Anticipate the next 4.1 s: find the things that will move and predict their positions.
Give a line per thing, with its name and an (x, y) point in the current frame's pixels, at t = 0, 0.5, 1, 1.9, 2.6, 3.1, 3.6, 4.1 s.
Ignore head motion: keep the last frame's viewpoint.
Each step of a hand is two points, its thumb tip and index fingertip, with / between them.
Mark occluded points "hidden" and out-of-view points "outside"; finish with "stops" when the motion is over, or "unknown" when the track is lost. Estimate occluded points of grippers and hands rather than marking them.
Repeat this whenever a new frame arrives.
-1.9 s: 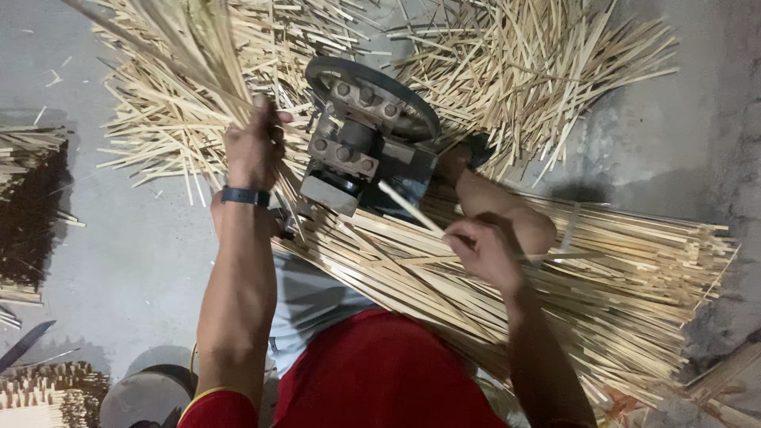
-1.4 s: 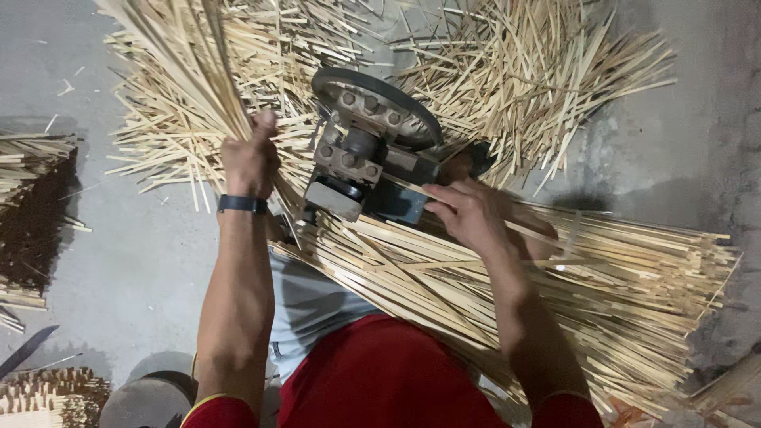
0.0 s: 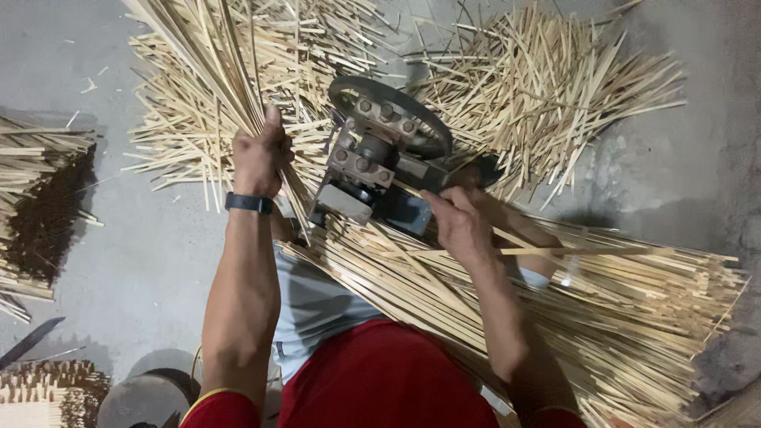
fanned bunch of thin bamboo strips: (226, 86) (246, 87) (217, 89) (231, 95) (251, 91) (196, 75) (236, 91) (229, 88)
thin bamboo strip: (565, 251) (511, 255) (495, 233) hidden hidden hidden hidden hidden
thin bamboo strip: hidden hidden hidden (481, 265) (470, 220) hidden hidden hidden
thin bamboo strip: hidden hidden hidden hidden hidden (481, 225) (461, 220) hidden
left hand: (274, 108)/(268, 122) (290, 109)/(294, 120) (269, 110)/(272, 125) (269, 112)/(273, 120) (303, 119)/(305, 132) (236, 92)/(251, 109) (285, 117)/(281, 125) (285, 116)/(279, 123)
right hand: (435, 208)/(426, 197) (471, 263)/(470, 255) (448, 217)/(451, 209) (472, 264)/(475, 258) (470, 224)/(469, 213) (498, 236)/(498, 233) (458, 236)/(466, 224) (500, 250)/(502, 246)

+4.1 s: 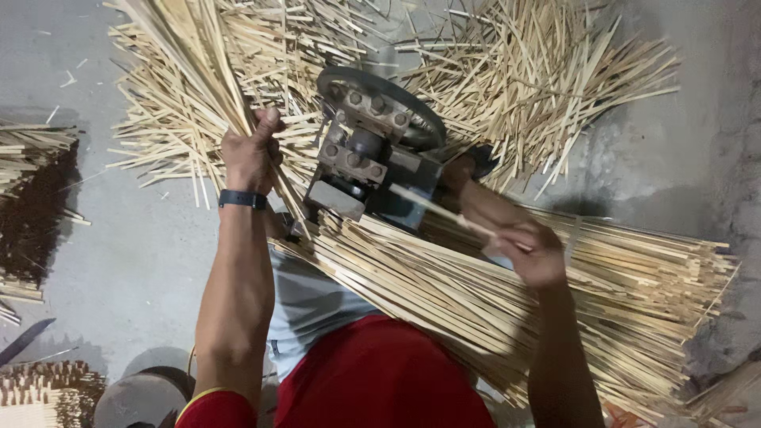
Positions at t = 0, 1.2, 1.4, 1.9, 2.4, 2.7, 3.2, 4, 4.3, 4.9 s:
fanned bunch of thin bamboo strips: (214, 81) (228, 69) (383, 89) (153, 79) (200, 87) (233, 82) (216, 83) (182, 62) (44, 28) (262, 72)
thin bamboo strip: (470, 225) (330, 142) (422, 154) (482, 220) (471, 217) (453, 200) hidden hidden hidden hidden
thin bamboo strip: hidden hidden hidden hidden hidden hidden (467, 226) (273, 118) (231, 86) (458, 168)
left hand: (274, 109)/(268, 117) (277, 98)/(285, 92) (427, 154)/(420, 143) (218, 85)/(222, 101) (265, 115)/(260, 122) (294, 114)/(286, 120) (271, 108)/(275, 121) (241, 85)/(246, 98) outside/(100, 13) (313, 104)/(317, 106)
right hand: (495, 241)/(497, 237) (432, 201)/(433, 176) (430, 186)/(424, 175) (558, 249)/(566, 247) (527, 238)/(531, 237) (492, 224)/(492, 226) (499, 244)/(501, 240) (463, 223)/(463, 213) (456, 217)/(454, 203) (525, 212)/(523, 220)

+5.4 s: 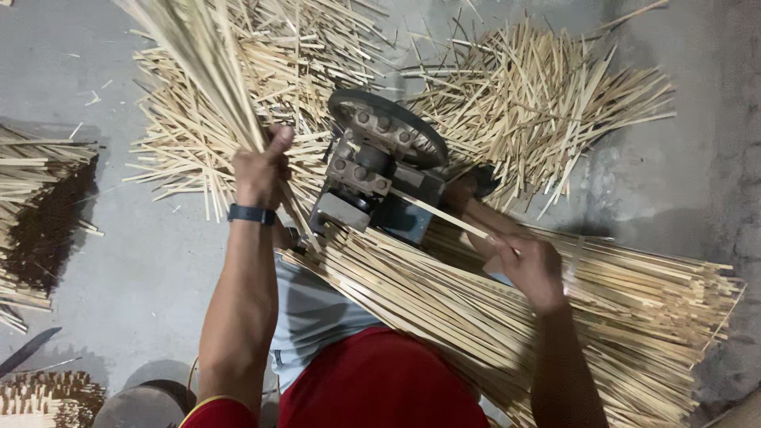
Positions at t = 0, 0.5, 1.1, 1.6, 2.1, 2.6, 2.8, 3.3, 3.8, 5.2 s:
fanned bunch of thin bamboo strips: (228, 101) (242, 109) (247, 105) (208, 90) (183, 102) (231, 99) (238, 103) (120, 78) (337, 99) (261, 81)
thin bamboo strip: hidden (467, 270) (474, 228) (171, 72) hidden hidden hidden hidden hidden hidden
thin bamboo strip: hidden hidden hidden hidden (471, 225) (444, 212) (427, 206) (269, 122) (563, 101) hidden
left hand: (288, 130)/(282, 135) (294, 134)/(297, 147) (303, 140)/(299, 143) (258, 110)/(259, 118) (222, 112)/(232, 112) (277, 131)/(276, 133) (289, 134)/(273, 138) (192, 78)/(187, 86) (372, 149)/(372, 141) (300, 118)/(307, 121)
right hand: (493, 241)/(496, 242) (467, 273)/(466, 268) (442, 227)/(445, 212) (456, 269)/(456, 264) (498, 244)/(501, 238) (453, 221)/(453, 209) (454, 226)/(458, 217) (429, 205)/(429, 188) (510, 179)/(506, 178) (446, 220)/(443, 202)

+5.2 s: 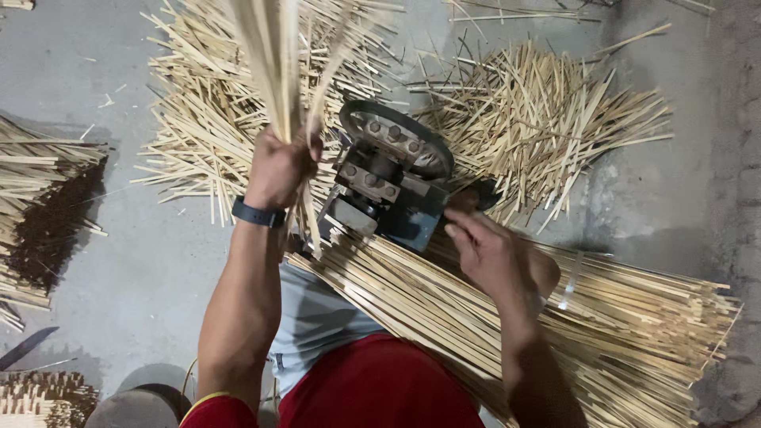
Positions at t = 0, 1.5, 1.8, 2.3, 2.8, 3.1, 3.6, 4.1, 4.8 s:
fanned bunch of thin bamboo strips: (276, 89) (200, 126) (215, 129) (239, 125) (231, 108) (205, 88) (137, 21) (296, 96) (230, 115)
thin bamboo strip: hidden hidden (467, 279) (465, 236) (225, 93) (297, 134) (274, 97) (455, 171) (468, 242)
left hand: (312, 126)/(317, 129) (238, 154)/(246, 153) (258, 160)/(269, 160) (292, 158)/(294, 167) (278, 122)/(279, 132) (261, 98)/(255, 103) (190, 11)/(190, 14) (343, 125)/(344, 129) (286, 139)/(289, 147)
right hand: (450, 230)/(448, 213) (444, 277)/(448, 265) (463, 284)/(463, 278) (475, 248)/(471, 238) (458, 240)/(460, 234) (446, 232)/(447, 218) (458, 233)/(458, 216) (491, 216)/(489, 207) (492, 255)/(495, 251)

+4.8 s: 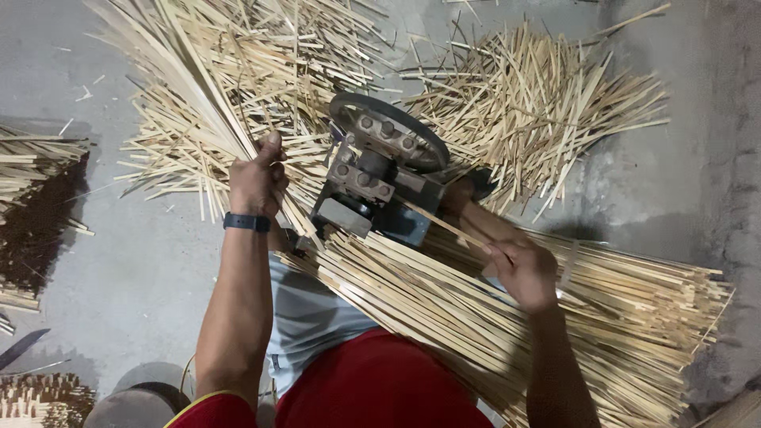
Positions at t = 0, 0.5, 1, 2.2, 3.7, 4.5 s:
fanned bunch of thin bamboo strips: (214, 109) (215, 115) (214, 120) (211, 97) (200, 138) (241, 115)
thin bamboo strip: (464, 234) (437, 216) hidden hidden hidden hidden
thin bamboo strip: hidden hidden (469, 240) (263, 187) hidden hidden
thin bamboo strip: hidden hidden hidden hidden (474, 266) (434, 216)
left hand: (274, 133)/(278, 141) (273, 142)/(276, 148) (273, 148)/(275, 153) (268, 124)/(284, 135) (260, 162)/(268, 167) (299, 144)/(300, 148)
right hand: (488, 247)/(491, 243) (456, 235)/(454, 226) (476, 251)/(476, 240) (429, 225)/(428, 205) (466, 269)/(469, 263) (446, 220)/(447, 214)

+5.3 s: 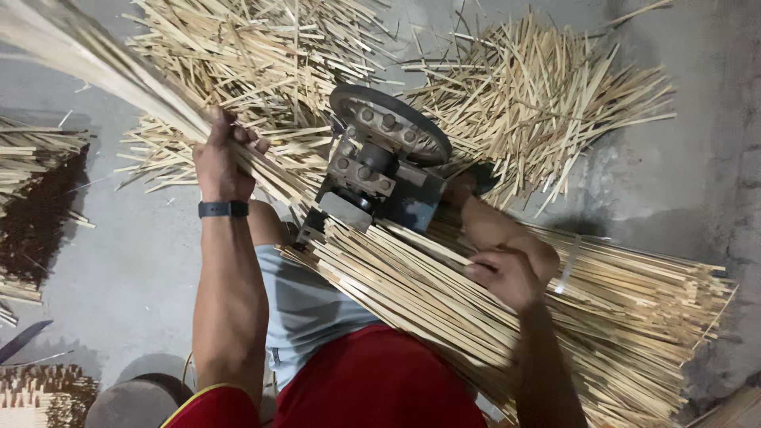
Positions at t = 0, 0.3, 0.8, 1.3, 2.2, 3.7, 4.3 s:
fanned bunch of thin bamboo strips: (160, 101) (183, 105) (232, 104) (232, 99) (236, 102) (223, 86) (183, 105)
thin bamboo strip: (466, 262) (464, 262) (461, 223) (196, 71) hidden hidden hidden
thin brownish bamboo strip: hidden hidden (459, 259) (461, 259) (451, 219) hidden hidden
left hand: (216, 109)/(233, 119) (235, 118)/(245, 132) (287, 131)/(285, 135) (282, 121)/(289, 131) (295, 133)/(290, 143) (270, 108)/(280, 120) (239, 116)/(245, 143)
right hand: (467, 271)/(471, 261) (469, 266)/(472, 264) (458, 227)/(456, 223) (462, 259)/(460, 255) (449, 217)/(448, 212) (452, 266)/(451, 261) (484, 241)/(488, 231)

